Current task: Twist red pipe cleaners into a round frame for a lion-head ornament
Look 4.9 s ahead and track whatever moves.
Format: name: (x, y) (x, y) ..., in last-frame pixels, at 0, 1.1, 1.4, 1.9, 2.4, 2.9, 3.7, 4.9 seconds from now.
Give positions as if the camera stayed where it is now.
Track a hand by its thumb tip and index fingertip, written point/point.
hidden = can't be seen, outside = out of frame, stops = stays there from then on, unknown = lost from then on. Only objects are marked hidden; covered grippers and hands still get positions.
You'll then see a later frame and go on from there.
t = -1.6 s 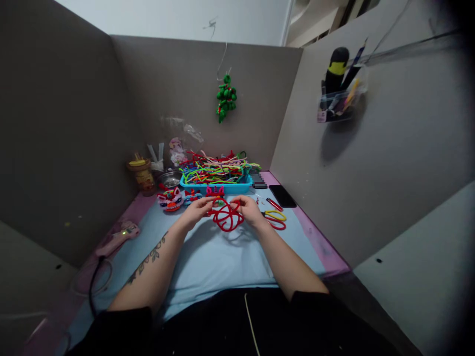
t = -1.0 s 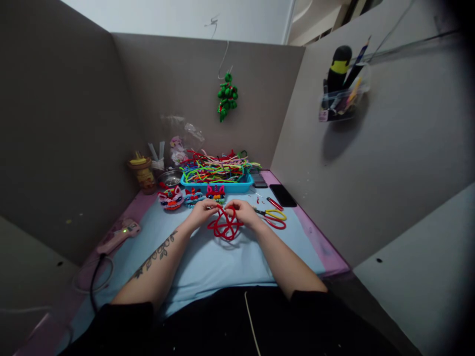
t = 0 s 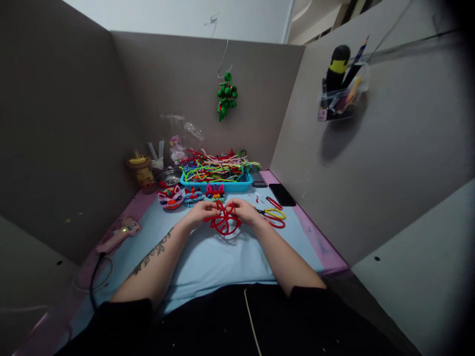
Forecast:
left hand: (222, 213)/(220, 213) (215, 205)/(214, 203) (214, 202)/(214, 199) (217, 203)/(219, 201) (223, 209)/(225, 209) (222, 209)/(223, 210) (224, 212)/(224, 215) (216, 203)/(216, 205)
right hand: (226, 210)/(227, 209) (228, 208)/(231, 207) (228, 207)/(231, 205) (230, 208)/(225, 206) (229, 208)/(226, 202) (226, 209)/(229, 202) (227, 206)/(228, 207) (234, 199)/(236, 193)

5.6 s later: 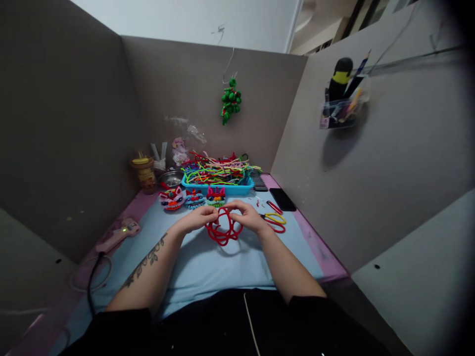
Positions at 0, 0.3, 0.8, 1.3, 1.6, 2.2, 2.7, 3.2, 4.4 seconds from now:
left hand: (220, 217)/(217, 222) (220, 221)/(218, 225) (216, 218)/(214, 221) (212, 206)/(217, 205) (215, 212)/(215, 212) (220, 216)/(219, 217) (218, 220)/(219, 218) (215, 215)/(216, 212) (218, 210)/(220, 209)
right hand: (230, 215)/(224, 207) (227, 217)/(223, 216) (230, 217)/(226, 218) (230, 213)/(232, 210) (228, 217)/(230, 215) (228, 219)/(227, 218) stops

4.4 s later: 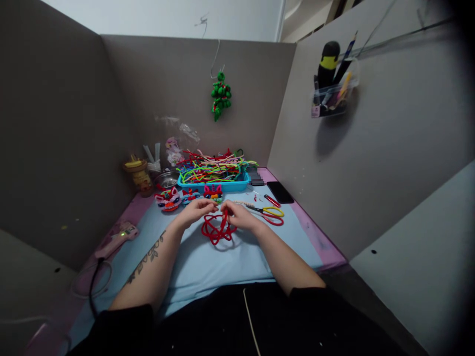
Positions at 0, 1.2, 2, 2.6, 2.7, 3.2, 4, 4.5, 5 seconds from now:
left hand: (215, 208)/(217, 207) (220, 215)/(222, 216) (218, 213)/(217, 214) (219, 210)/(216, 207) (219, 210)/(216, 206) (223, 212)/(221, 209) (222, 210)/(218, 205) (221, 209)/(217, 206) (209, 196)/(210, 197)
right hand: (226, 218)/(221, 213) (224, 215)/(225, 205) (219, 219)/(216, 222) (220, 219)/(216, 222) (220, 217)/(217, 218) (224, 208)/(226, 209) (223, 211)/(221, 212) (224, 209)/(222, 212) (226, 210)/(227, 214)

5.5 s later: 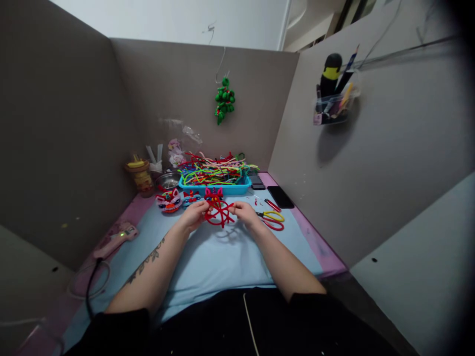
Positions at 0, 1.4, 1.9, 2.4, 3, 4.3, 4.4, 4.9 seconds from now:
red pipe cleaner frame: (220, 214) (220, 220) (227, 209) (228, 205) (222, 199) (223, 199) (223, 199) (230, 197)
left hand: (213, 205)/(211, 207) (217, 206)/(214, 209) (210, 200)/(211, 201) (220, 212)/(220, 209) (218, 208)/(216, 205) (210, 206)/(213, 202) (210, 205)/(212, 202) (215, 208)/(212, 206)
right hand: (230, 208)/(232, 211) (226, 209)/(228, 207) (234, 203)/(237, 199) (236, 201)/(240, 198) (224, 206)/(226, 204) (224, 207)/(226, 207) (224, 207)/(226, 207) (227, 204)/(230, 204)

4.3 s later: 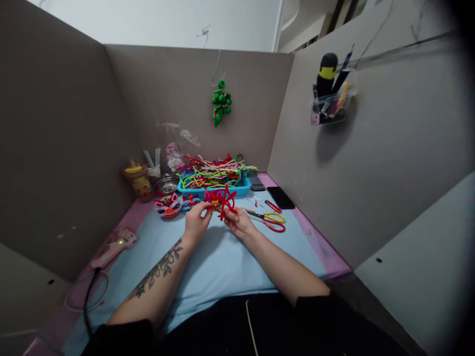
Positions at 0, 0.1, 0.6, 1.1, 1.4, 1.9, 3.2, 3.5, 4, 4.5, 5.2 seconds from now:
left hand: (210, 209)/(213, 205) (210, 209)/(213, 206) (215, 212)/(212, 209) (219, 216)/(223, 210) (217, 216)/(222, 209) (217, 215)/(221, 208) (217, 213)/(218, 213) (217, 214)/(217, 216) (217, 214)/(219, 217) (220, 216)/(222, 215) (221, 215)/(223, 215)
right hand: (224, 211)/(227, 210) (224, 211)/(226, 210) (227, 207)/(231, 207) (223, 213)/(226, 209) (222, 214)/(226, 210) (225, 212)/(229, 208) (222, 213)/(224, 215) (221, 216)/(222, 217) (222, 216)/(222, 218) (227, 212)/(224, 210) (224, 211)/(224, 212)

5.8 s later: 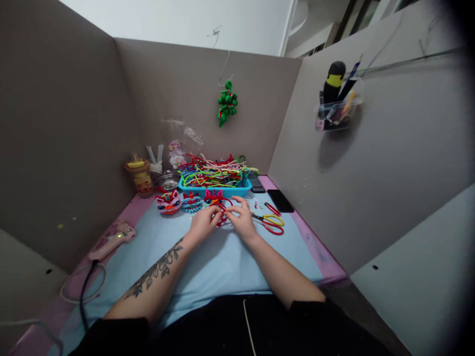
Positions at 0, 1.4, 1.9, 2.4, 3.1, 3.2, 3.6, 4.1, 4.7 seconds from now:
red pipe cleaner frame: (223, 210) (227, 207) (217, 201) (222, 202) (220, 201) (220, 201) (221, 201) (220, 208) (222, 209)
left hand: (220, 214)/(222, 215) (213, 203)/(219, 208) (213, 203)/(213, 202) (217, 206)/(215, 199) (220, 207)/(220, 206) (220, 207)/(220, 207) (220, 209)/(220, 207) (218, 215)/(219, 215) (220, 214)/(219, 222)

